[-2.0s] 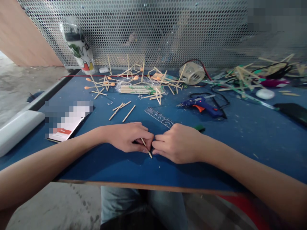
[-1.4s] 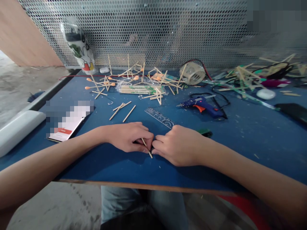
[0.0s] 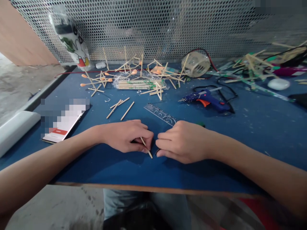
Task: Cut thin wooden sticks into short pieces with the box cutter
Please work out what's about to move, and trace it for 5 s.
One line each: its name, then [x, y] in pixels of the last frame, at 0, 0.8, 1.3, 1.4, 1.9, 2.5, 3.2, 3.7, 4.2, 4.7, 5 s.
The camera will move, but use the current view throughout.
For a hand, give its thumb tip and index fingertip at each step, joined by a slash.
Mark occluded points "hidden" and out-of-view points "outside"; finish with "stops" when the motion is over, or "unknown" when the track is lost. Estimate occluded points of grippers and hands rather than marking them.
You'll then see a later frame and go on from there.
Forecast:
green box cutter: [201, 125] [197, 122] [197, 126] [198, 126] [188, 120] [173, 109] [176, 130] [174, 130] [174, 130] [176, 129] [175, 133]

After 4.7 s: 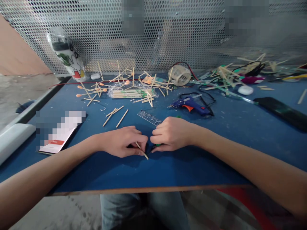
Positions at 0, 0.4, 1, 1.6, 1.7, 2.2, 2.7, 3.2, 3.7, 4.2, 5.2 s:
right hand: [153, 151]/[157, 142] [151, 152]/[154, 144] [148, 153]/[158, 142] [151, 140]/[159, 142] [151, 139]/[159, 141] [150, 141]/[156, 141] [149, 141]/[154, 142] [150, 142]/[144, 131] [150, 141]/[141, 127] [150, 142]/[137, 127] [150, 142]/[139, 127]

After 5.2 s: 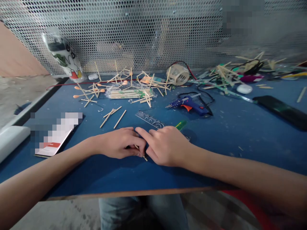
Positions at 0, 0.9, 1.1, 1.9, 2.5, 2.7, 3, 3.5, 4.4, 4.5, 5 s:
green box cutter: [168, 137] [164, 134] [165, 133] [164, 132] stops
right hand: [148, 143]/[137, 128] [149, 142]/[137, 130] [150, 141]/[137, 128] [145, 144]/[133, 127] [146, 142]/[132, 125] [146, 142]/[133, 125] [145, 142]/[133, 125] [144, 143]/[132, 127] [146, 142]/[132, 127] [146, 142]/[132, 127] [145, 144]/[130, 130]

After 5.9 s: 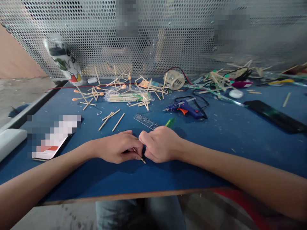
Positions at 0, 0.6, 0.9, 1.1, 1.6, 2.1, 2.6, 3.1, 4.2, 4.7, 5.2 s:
green box cutter: [160, 136] [160, 139] [160, 140] [159, 138] [163, 144] [161, 139] [163, 137] [159, 137] stops
right hand: [143, 149]/[141, 144] [140, 147]/[138, 141] [143, 146]/[140, 140] [144, 147]/[139, 141] [141, 148]/[139, 142] [143, 147]/[139, 139] [143, 144]/[129, 128] [144, 146]/[129, 129] [140, 149]/[132, 137] [139, 148]/[139, 141] [141, 147]/[139, 141]

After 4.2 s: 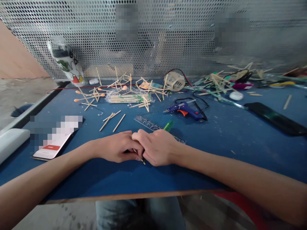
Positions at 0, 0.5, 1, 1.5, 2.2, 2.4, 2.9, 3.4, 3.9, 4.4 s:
right hand: [140, 148]/[133, 137] [140, 148]/[140, 141] [141, 147]/[140, 141] [140, 147]/[139, 141] [139, 149]/[138, 140] [139, 148]/[139, 141] [142, 147]/[140, 141] [141, 146]/[138, 138] [144, 145]/[140, 139] [141, 147]/[139, 141]

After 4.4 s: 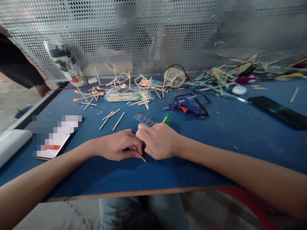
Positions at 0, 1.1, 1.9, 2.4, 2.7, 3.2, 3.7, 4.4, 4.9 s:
green box cutter: [159, 133] [160, 133] [160, 135] [161, 136] [160, 138] [164, 130] [175, 105] [158, 102] [154, 112]
thin wooden stick: [139, 154] [139, 154] [139, 154] [139, 154] [139, 153] [140, 152] [141, 152] [140, 125] [128, 116]
left hand: [140, 156]/[139, 157] [140, 157]/[138, 158] [141, 156]/[136, 157] [143, 155]/[139, 151] unknown
right hand: [140, 145]/[139, 140] [146, 138]/[143, 132] [144, 142]/[142, 137] [143, 142]/[141, 137] [140, 146]/[138, 139] [150, 131]/[142, 113] [162, 114]/[158, 106] [153, 111]/[151, 110] [153, 115]/[145, 109]

